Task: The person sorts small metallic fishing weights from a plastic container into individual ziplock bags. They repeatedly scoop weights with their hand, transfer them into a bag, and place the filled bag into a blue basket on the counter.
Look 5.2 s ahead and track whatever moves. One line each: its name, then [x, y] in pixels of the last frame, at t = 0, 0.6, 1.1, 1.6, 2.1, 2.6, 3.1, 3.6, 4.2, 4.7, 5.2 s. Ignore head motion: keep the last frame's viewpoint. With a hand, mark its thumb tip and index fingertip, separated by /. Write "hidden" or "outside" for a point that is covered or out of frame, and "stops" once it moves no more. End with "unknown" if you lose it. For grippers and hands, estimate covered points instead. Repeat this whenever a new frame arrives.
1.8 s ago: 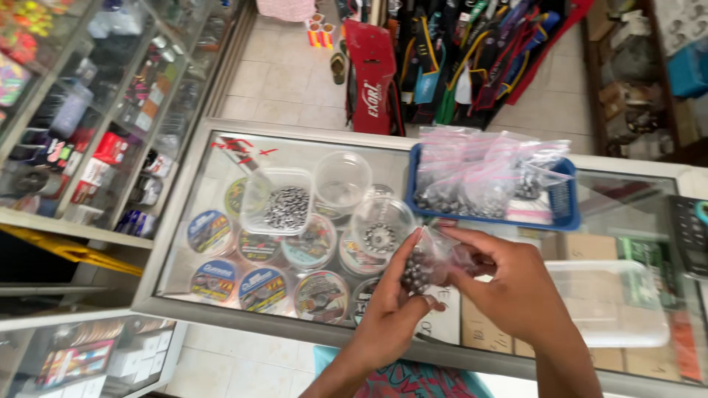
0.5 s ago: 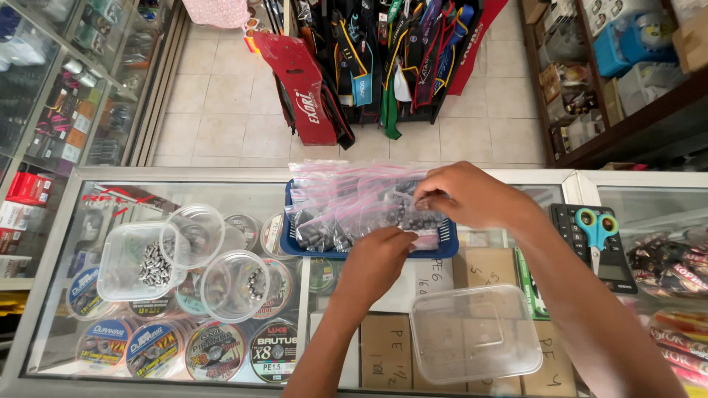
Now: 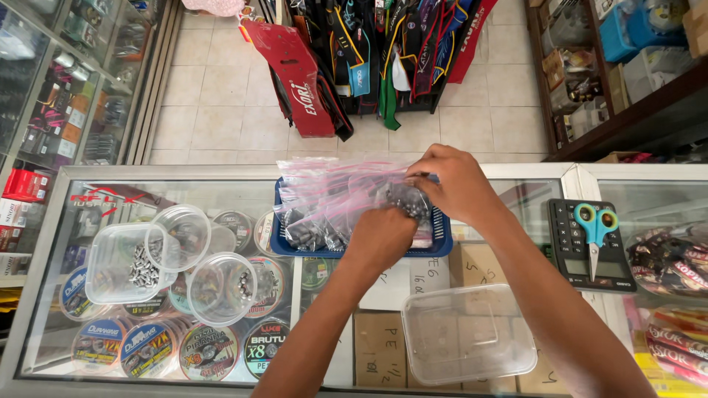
ziplock bag filled with metal weights: [403, 197] [402, 196] [398, 205] [394, 215] stops
small clear ziplock bag: [421, 235] [421, 235] [358, 226] [235, 273] [181, 289] [188, 306] [219, 302] [218, 307] [232, 297] stops
round clear plastic cup with weights: [223, 289] [223, 289] [223, 289] [223, 289] [223, 289] [223, 289] [223, 289] [221, 291] [252, 296] [256, 296] [264, 281]
left hand: [401, 230]/[400, 235] [401, 220]/[395, 224] [320, 259]/[322, 222] [124, 345]/[110, 318] [63, 351]/[49, 348] outside [122, 358]/[84, 313] [152, 336]/[136, 323] [166, 327]/[167, 300] [169, 322]/[174, 293] [164, 329]/[166, 305]
right hand: [412, 178]/[407, 177] [411, 179]/[406, 179] [347, 251]/[343, 215] [137, 345]/[159, 305] [70, 352]/[59, 363] [86, 336]/[94, 325] [137, 344]/[120, 329] [191, 297]/[184, 290] [232, 322]/[205, 298] [222, 321]/[197, 289] [229, 313]/[237, 309]

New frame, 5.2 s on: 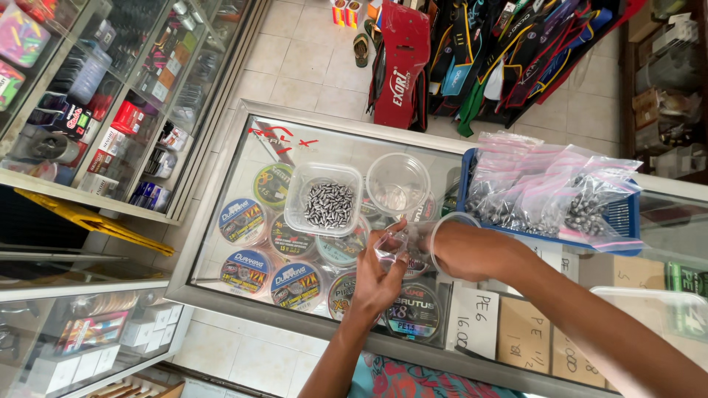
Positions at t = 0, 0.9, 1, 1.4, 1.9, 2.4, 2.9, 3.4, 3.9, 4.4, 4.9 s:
small clear ziplock bag: [391, 248] [393, 249] [393, 251] [391, 253] [395, 256] [400, 259] [409, 259] [417, 261] [426, 259] [415, 255] [423, 236]
round clear plastic cup with weights: [439, 242] [440, 241] [442, 242] [446, 246] [448, 255] [445, 242] [442, 231] [449, 233] [457, 236] [451, 233] [472, 243]
handful of small metal weights: hidden hidden hidden hidden hidden hidden hidden hidden hidden [449, 235] [464, 214]
left hand: [400, 260]/[398, 239] [402, 265]/[403, 223] [401, 266]/[402, 230] [399, 269]/[400, 228] [402, 269]/[405, 226] [407, 276]/[407, 247] [426, 263]/[403, 254] [421, 262]/[411, 250] [419, 261]/[423, 251] [442, 269]/[410, 236] [440, 231]/[414, 220]
right hand: [432, 262]/[431, 260] [449, 257]/[406, 235] [449, 259]/[410, 239] [451, 262]/[408, 240] [448, 271]/[408, 256] [438, 260]/[427, 256] [429, 259]/[429, 253] [435, 258]/[431, 257] [446, 256]/[455, 259] [448, 238]/[459, 243] [464, 225]/[475, 237]

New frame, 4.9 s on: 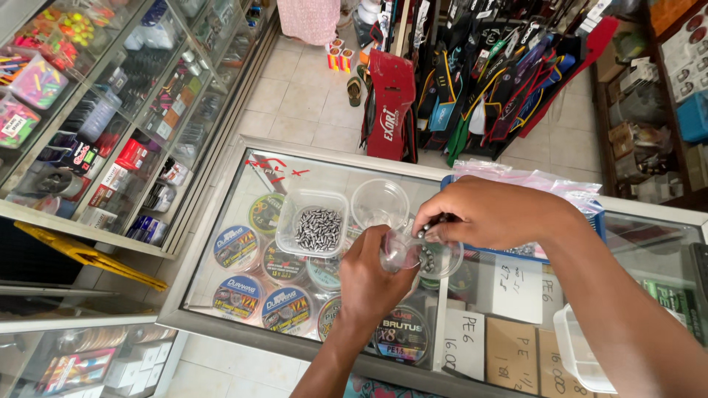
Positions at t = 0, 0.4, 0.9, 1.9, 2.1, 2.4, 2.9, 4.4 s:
small clear ziplock bag: [399, 251] [416, 237] stops
handful of small metal weights: [429, 227] [423, 223] [421, 216] [426, 216] [425, 220] [435, 213] hidden hidden
left hand: [414, 247]/[391, 237] [430, 237]/[414, 228] stops
right hand: [429, 236]/[440, 248] [421, 229]/[440, 233] [412, 223]/[429, 231] [417, 225]/[432, 235] [419, 230]/[436, 236] [422, 229]/[425, 228] [418, 222]/[425, 226] [420, 219]/[435, 233]

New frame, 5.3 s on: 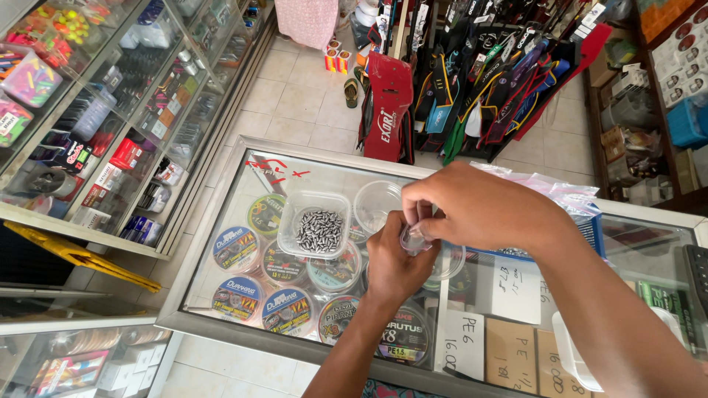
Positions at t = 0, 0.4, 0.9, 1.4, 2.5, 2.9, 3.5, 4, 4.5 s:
small clear ziplock bag: [415, 240] [400, 244] [383, 260] [388, 259] [392, 273] [396, 276] [391, 275] stops
round clear plastic cup with weights: [440, 255] [440, 255] [429, 250] [430, 254] [434, 265] [437, 271] [436, 272] [439, 279] [441, 271]
left hand: [429, 235]/[414, 235] [413, 240]/[400, 235] [396, 254]/[382, 263] [396, 266]/[391, 257] [389, 277]/[386, 273] [394, 278]/[390, 278] [388, 283]/[386, 278] [399, 275]/[388, 278] [398, 274]/[386, 279]
right hand: [420, 230]/[421, 230] [408, 230]/[416, 234] [429, 269]/[428, 267] [443, 274]/[407, 256] [430, 281]/[404, 264] [438, 288]/[421, 280] [430, 289]/[416, 280] [429, 292]/[421, 288] [419, 286]/[420, 286]

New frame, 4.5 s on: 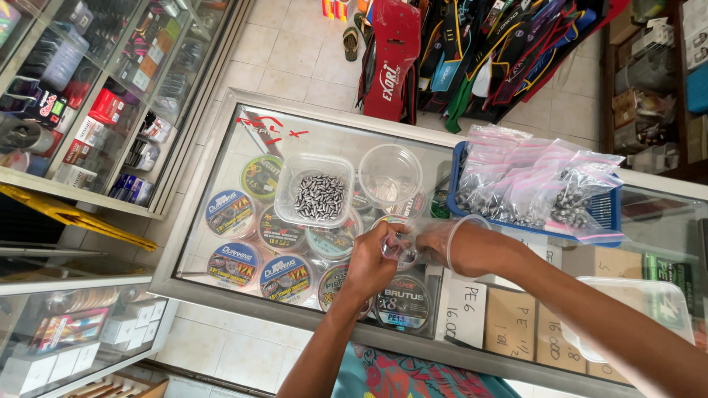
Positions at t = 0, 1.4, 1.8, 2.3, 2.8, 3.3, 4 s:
small clear ziplock bag: [395, 245] [423, 242] [420, 242] [401, 240] [394, 247] [414, 217] [410, 211]
round clear plastic cup with weights: [450, 243] [466, 224] [460, 223] [446, 218] [446, 229] stops
left hand: [404, 246]/[391, 251] [436, 249]/[414, 241] [436, 248]/[412, 239] [421, 246]/[389, 237] [421, 249]/[392, 239] [440, 219]/[405, 216] [430, 213]/[401, 210]
right hand: [425, 258]/[425, 257] [448, 238]/[437, 246] [461, 238]/[459, 245] [439, 220]/[451, 233] [446, 212]/[452, 227] [425, 217]/[438, 228] [416, 211]/[429, 222]

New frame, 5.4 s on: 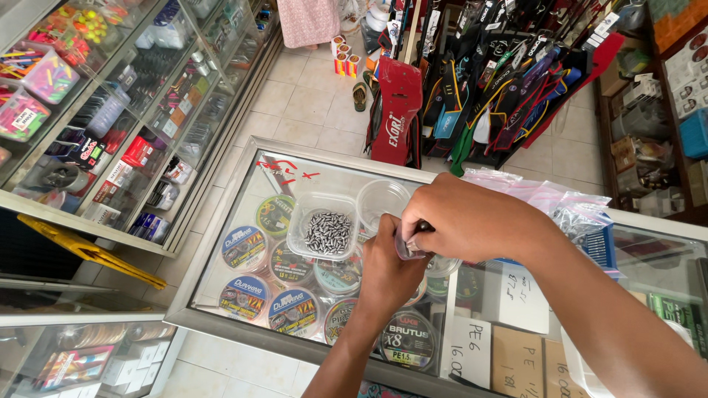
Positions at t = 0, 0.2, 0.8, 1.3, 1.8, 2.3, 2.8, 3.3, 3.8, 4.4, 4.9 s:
small clear ziplock bag: [407, 244] [406, 244] [405, 244] [403, 245] [377, 268] [398, 269] [409, 271] [410, 276] [410, 275] [414, 274] [416, 278]
round clear plastic cup with weights: [439, 258] [439, 258] [439, 258] [439, 258] [439, 258] [426, 243] [427, 245] [429, 254] [434, 255] [439, 252] [439, 251]
left hand: [428, 246]/[402, 241] [426, 246]/[402, 242] [422, 246]/[399, 243] [422, 245]/[399, 243] [403, 261]/[378, 266] [408, 272]/[390, 263] [415, 276]/[404, 256] stops
right hand: [410, 242]/[418, 250] [408, 242]/[420, 252] [412, 236]/[442, 245] [408, 250]/[412, 243] [443, 252]/[447, 257] [430, 269]/[436, 270] [434, 268]/[442, 272] [430, 280]/[439, 281] [442, 288]/[451, 287] [440, 283]/[448, 279] [430, 278]/[441, 276]

